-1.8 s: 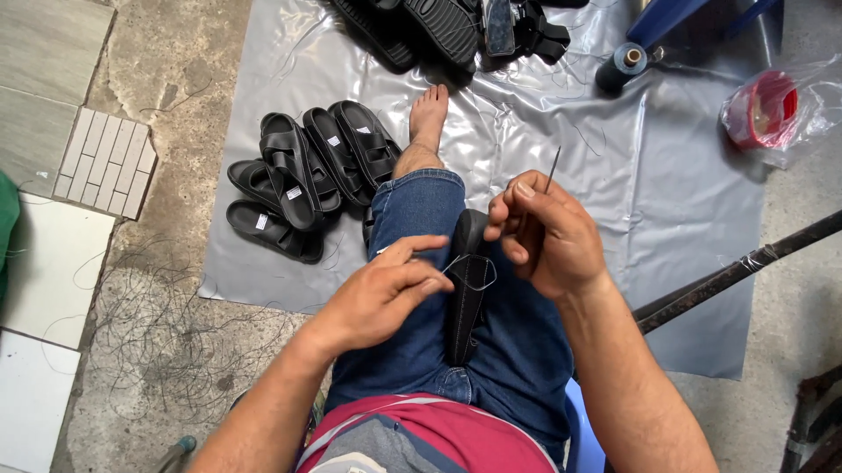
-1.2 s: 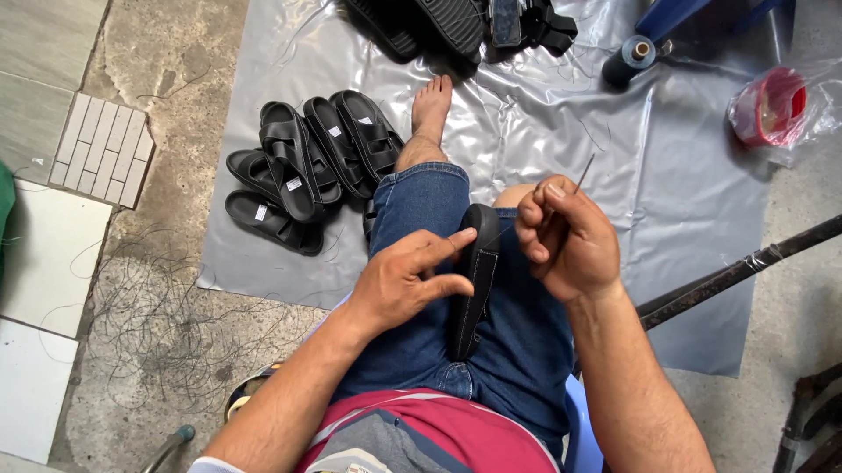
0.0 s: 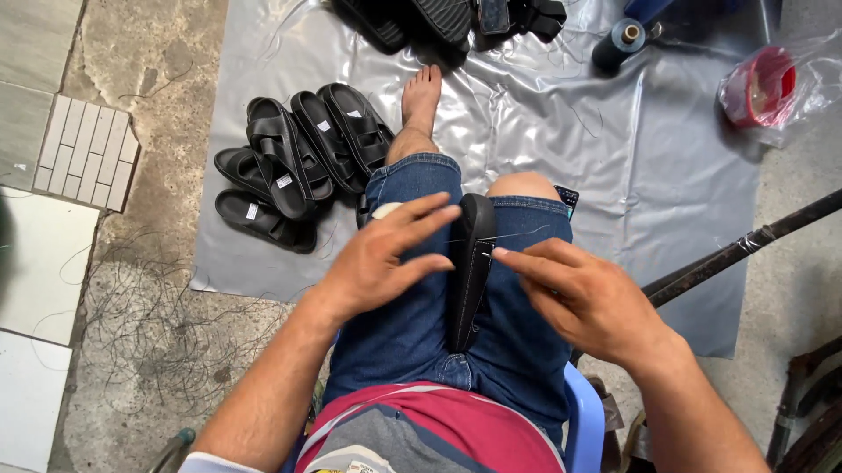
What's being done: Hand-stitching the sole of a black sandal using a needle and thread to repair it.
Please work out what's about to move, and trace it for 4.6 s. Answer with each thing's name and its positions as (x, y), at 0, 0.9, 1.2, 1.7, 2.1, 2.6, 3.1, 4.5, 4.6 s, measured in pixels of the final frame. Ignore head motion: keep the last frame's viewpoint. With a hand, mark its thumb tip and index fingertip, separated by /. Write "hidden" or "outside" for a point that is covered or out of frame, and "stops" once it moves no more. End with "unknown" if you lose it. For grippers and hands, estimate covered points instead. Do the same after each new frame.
stitching awl needle: (492, 256) (502, 248) (497, 249) (491, 247) (476, 243) (476, 246) (478, 246) (509, 253) (510, 253)
thin sewing thread: (507, 236) hidden hidden hidden (457, 243) (462, 253) (468, 252) (497, 249) (496, 248)
left hand: (444, 263)/(452, 210) (481, 270)/(492, 214) (485, 271)/(492, 213) (485, 271)/(487, 207) (465, 261)/(457, 208) (454, 275)/(457, 266) (468, 268)/(476, 228) (478, 249)/(481, 240) (478, 244)/(480, 235)
right hand: (530, 285)/(499, 249) (528, 277)/(504, 242) (529, 268)/(498, 247) (509, 257)/(497, 246) (501, 254)/(490, 244) (506, 261)/(487, 243) (508, 263)/(492, 243) (502, 266)/(514, 239) (510, 260)/(507, 254)

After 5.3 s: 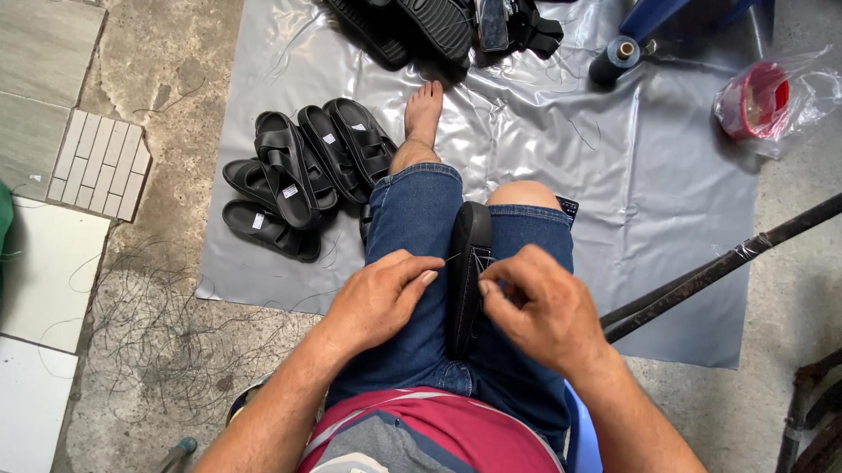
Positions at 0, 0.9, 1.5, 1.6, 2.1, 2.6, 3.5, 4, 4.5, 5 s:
black sandal with white stitching: (466, 281) (468, 278) (500, 296) (500, 296) (500, 296) (500, 296) (500, 296) (500, 296) (500, 296) (466, 258)
stitching awl needle: (500, 282) (523, 262) (567, 249) (573, 247) (605, 237) (598, 226) (479, 289) (510, 353) (524, 327) (514, 315)
red thread snips: hidden hidden (372, 254) (372, 254) (374, 243) (380, 247) (288, 186) (471, 328) (508, 300) (488, 288)
thin sewing thread: (479, 260) (482, 247) (542, 296) (551, 301) (530, 300) (518, 293) (472, 229) (472, 229) (472, 229) (498, 224)
left hand: (430, 274)/(443, 263) (452, 259)/(466, 234) (338, 255)/(345, 269) (354, 261)/(354, 275) (376, 270)/(387, 250) (374, 253)/(377, 251) (298, 194)/(293, 190) (459, 347)/(460, 297) (498, 260)/(504, 215) (476, 217)/(486, 210)
right hand: (483, 284)/(484, 278) (514, 244)/(515, 252) (597, 257)/(586, 261) (611, 260)/(601, 253) (577, 237)/(570, 237) (568, 226)/(559, 225) (453, 279)/(453, 267) (478, 344)/(478, 332) (503, 305)/(494, 299) (492, 302)/(487, 283)

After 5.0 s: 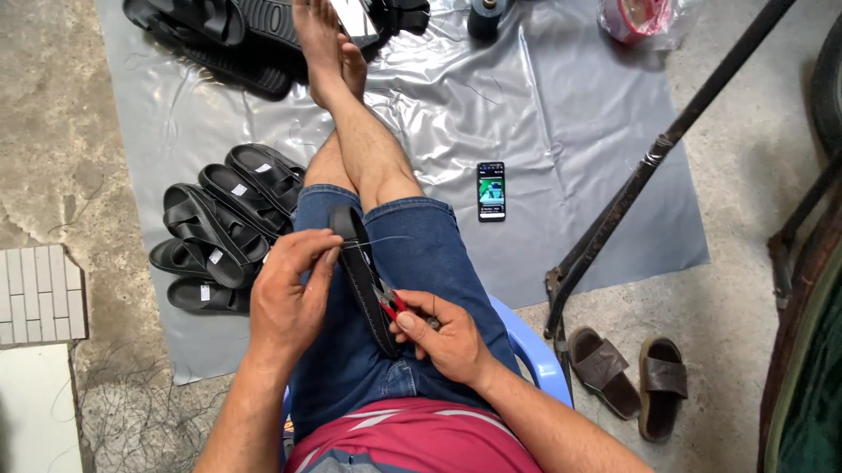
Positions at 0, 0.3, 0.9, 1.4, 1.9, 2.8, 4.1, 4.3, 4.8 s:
black sandal with white stitching: (367, 280) (360, 284) (360, 284) (358, 282) (360, 281) (384, 269) (420, 267) stops
stitching awl needle: (429, 321) hidden hidden hidden hidden (441, 299) hidden hidden hidden
red thread snips: (392, 305) (412, 299) (387, 258) (362, 247) (362, 246) (413, 286) (465, 226) stops
thin sewing thread: (375, 240) (366, 240) (327, 247) (338, 246) (346, 245) hidden (437, 224) stops
left hand: (335, 249)/(341, 238) (346, 264)/(324, 223) (314, 254)/(317, 245) (326, 249)/(337, 253) (331, 248)/(342, 250) (366, 259)/(366, 235) (426, 227)/(432, 217) stops
right hand: (400, 317)/(395, 298) (423, 300)/(411, 286) (378, 274)/(377, 242) (357, 253)/(352, 234) (355, 255)/(354, 239) (399, 298)/(403, 269) (460, 235)/(458, 212) (465, 236)/(464, 214) (464, 230)/(471, 217)

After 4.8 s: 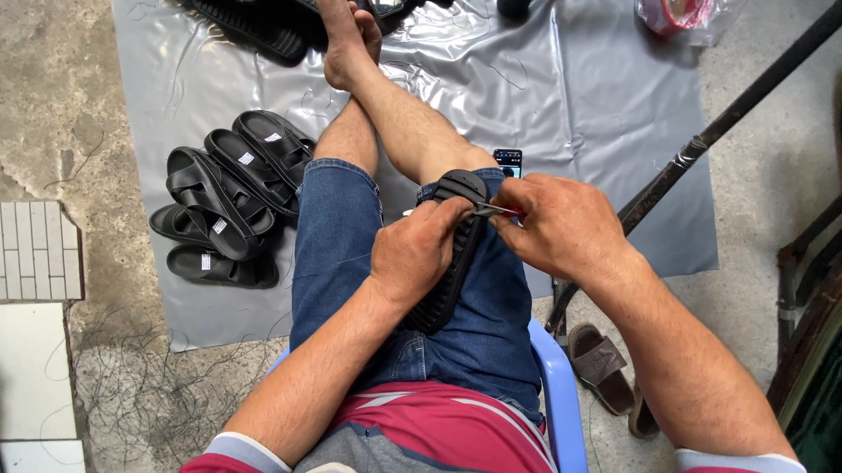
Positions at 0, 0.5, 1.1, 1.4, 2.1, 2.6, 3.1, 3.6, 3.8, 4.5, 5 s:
black sandal with white stitching: (450, 255) (451, 254) (382, 209) (373, 272) (388, 278) (395, 275) (392, 259) (389, 261) (386, 256) (401, 265) (395, 264)
stitching awl needle: hidden hidden hidden hidden hidden hidden (430, 318) (448, 283) (418, 269) (427, 276) (435, 286)
red thread snips: (501, 210) (503, 213) (414, 250) (390, 365) (460, 372) (439, 356) (450, 359) (460, 362) (460, 362) (460, 362) (450, 355)
thin sewing thread: (474, 210) hidden hidden hidden (311, 318) stops
left hand: (458, 215)/(467, 208) (450, 207)/(453, 198) (312, 194)/(337, 194) (334, 253)/(344, 244) (402, 306)/(363, 260) (411, 306)/(368, 262) (411, 309)/(366, 262) (401, 303)/(357, 259) (406, 308)/(365, 261) (404, 314)/(387, 269) (365, 316)/(374, 291)
right hand: (496, 221)/(504, 208) (498, 225)/(499, 203) (388, 251)/(410, 247) (378, 345)/(393, 353) (444, 397)/(451, 370) (435, 333)/(430, 292) (417, 328)/(411, 277) (431, 278)/(421, 260) (407, 277)/(401, 241) (412, 284)/(414, 244) (451, 374)/(449, 351)

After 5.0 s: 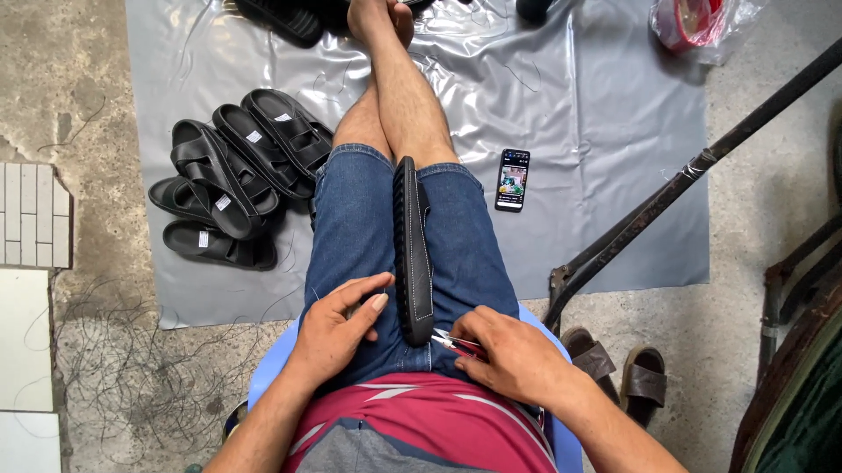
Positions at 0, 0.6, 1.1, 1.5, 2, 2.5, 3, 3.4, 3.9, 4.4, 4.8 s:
black sandal with white stitching: (413, 251) (405, 253) (402, 247) (402, 247) (401, 248) (397, 245) (402, 242) (406, 246) (408, 247) (405, 254) (402, 252)
stitching awl needle: (453, 276) (465, 289) (427, 316) (427, 316) (432, 313) (420, 313) (420, 319) (484, 320) (478, 320) (422, 320) (404, 324)
thin sewing thread: (320, 301) (320, 301) (320, 301) (320, 301) (320, 301) (320, 301) (367, 306) (406, 310) (405, 313) (408, 323) (402, 321)
left hand: (380, 300)/(389, 277) (407, 344)/(395, 272) (414, 341)/(403, 273) (415, 340)/(404, 271) (424, 339)/(410, 271) (421, 339)/(407, 270) (387, 325)/(394, 306) (392, 310)/(385, 319) (389, 315)/(385, 323) (389, 348)/(397, 336) (380, 340)/(390, 336)
right hand: (461, 364)/(460, 341) (473, 334)/(462, 289) (459, 326)/(433, 317) (463, 325)/(429, 318) (460, 322)/(436, 314) (435, 316)/(426, 309) (402, 354)/(398, 283) (393, 360)/(393, 355) (389, 360)/(390, 360) (433, 314)/(429, 311) (405, 333)/(407, 322)

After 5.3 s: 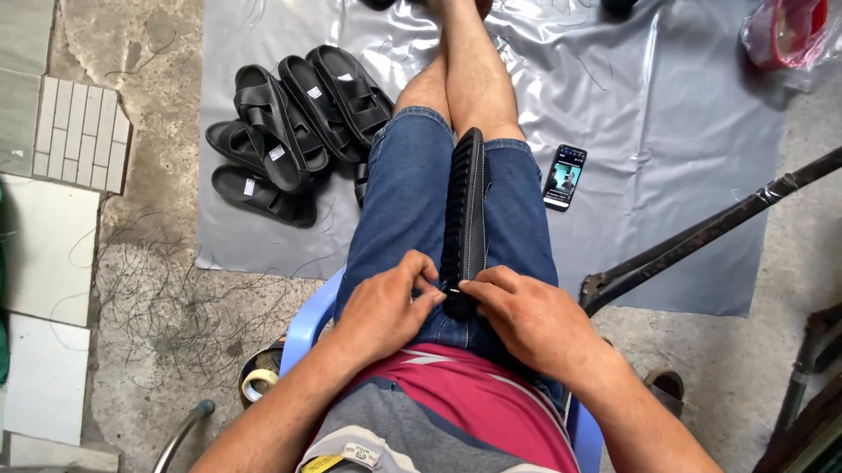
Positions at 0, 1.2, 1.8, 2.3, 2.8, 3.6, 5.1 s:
stitching awl needle: (457, 290) hidden (506, 275) (538, 272) (551, 243) (518, 54) (499, 284)
thin sewing thread: (445, 292) (492, 279) (420, 282) (424, 297) (418, 286) (484, 178) (473, 289)
left hand: (434, 300)/(433, 277) (441, 305)/(478, 277) (285, 259)/(311, 231) unknown
right hand: (483, 306)/(469, 292) (560, 292)/(518, 268) (511, 295)/(503, 271) (509, 279)/(503, 272) (522, 251)/(520, 246) (493, 65)/(507, 68) (491, 296)/(486, 278)

